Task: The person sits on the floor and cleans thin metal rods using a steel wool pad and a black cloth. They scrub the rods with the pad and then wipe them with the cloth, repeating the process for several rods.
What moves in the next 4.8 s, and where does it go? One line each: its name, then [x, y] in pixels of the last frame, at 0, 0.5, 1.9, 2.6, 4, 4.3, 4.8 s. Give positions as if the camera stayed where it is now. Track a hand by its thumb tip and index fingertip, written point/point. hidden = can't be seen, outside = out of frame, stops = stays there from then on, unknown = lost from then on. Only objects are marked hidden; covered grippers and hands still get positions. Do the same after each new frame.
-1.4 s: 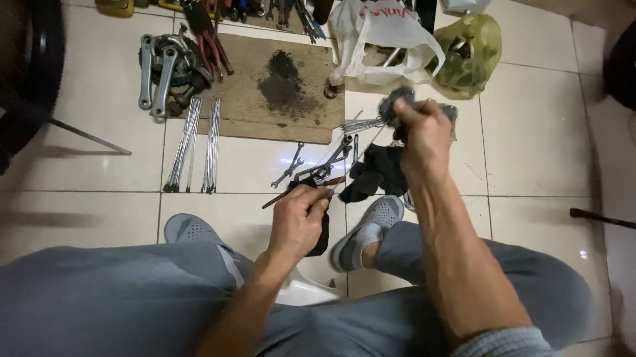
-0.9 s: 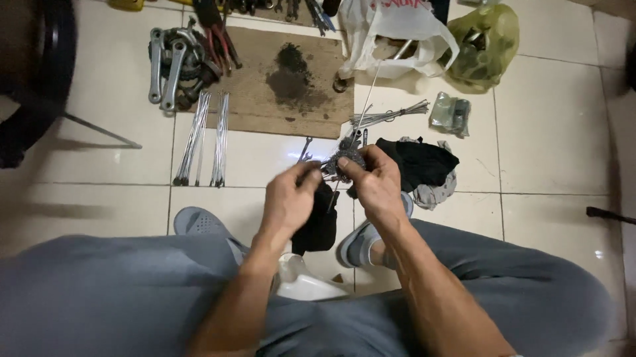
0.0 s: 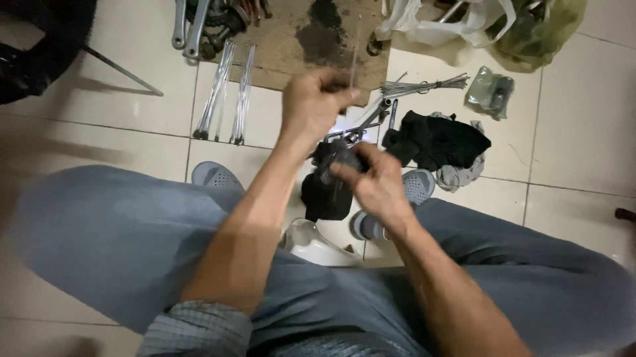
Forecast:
thin metal spoke rod: [351, 94] [330, 86] [356, 117] [400, 104] [380, 121] [378, 148] [345, 168]
gray steel wool pad: [341, 164] [334, 178] [348, 150] [433, 83] [387, 110] [398, 105] [429, 103]
left hand: [358, 94]/[357, 85] [338, 73]/[336, 64] [375, 99]/[367, 92] [359, 165]/[364, 157] [358, 165]/[359, 161] [366, 181]/[367, 177] [337, 182]/[339, 178]
right hand: [335, 167]/[347, 170] [326, 182]/[338, 180] [344, 146]/[350, 139] [418, 82]/[427, 86] [401, 111]/[387, 127] [415, 103]/[400, 118] [449, 91]/[442, 119]

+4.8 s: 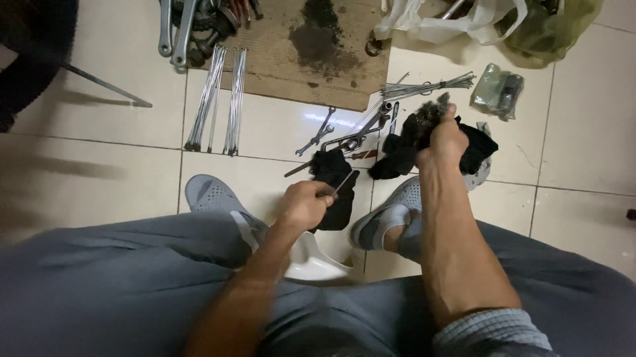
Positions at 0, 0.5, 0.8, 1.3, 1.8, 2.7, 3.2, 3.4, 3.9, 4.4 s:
thin metal spoke rod: [342, 183] [320, 166] [316, 169] [340, 121] [381, 146] [396, 139] [390, 113] [376, 141] [352, 154] [346, 153]
gray steel wool pad: [430, 117] [393, 142] stops
small black cloth: [334, 188] [334, 188] [329, 192] [341, 155] [401, 122] [428, 110] [374, 146] [365, 160] [351, 190] [345, 204]
left hand: [333, 198]/[336, 193] [317, 185]/[321, 179] [315, 184]/[318, 178] [321, 166]/[325, 162] [340, 194]/[347, 187] [350, 184]/[358, 180] [354, 176]/[361, 171] [349, 172]/[351, 167] [353, 143]/[351, 131] [347, 137]/[341, 129]
right hand: [452, 100]/[445, 127] [377, 160]/[396, 159] [339, 197]/[350, 185] [332, 156]/[344, 146] [417, 94]/[418, 98] [446, 79]/[451, 79] [375, 135]/[385, 124] [367, 150]/[375, 139] [351, 187]/[358, 165] [341, 192]/[348, 173]

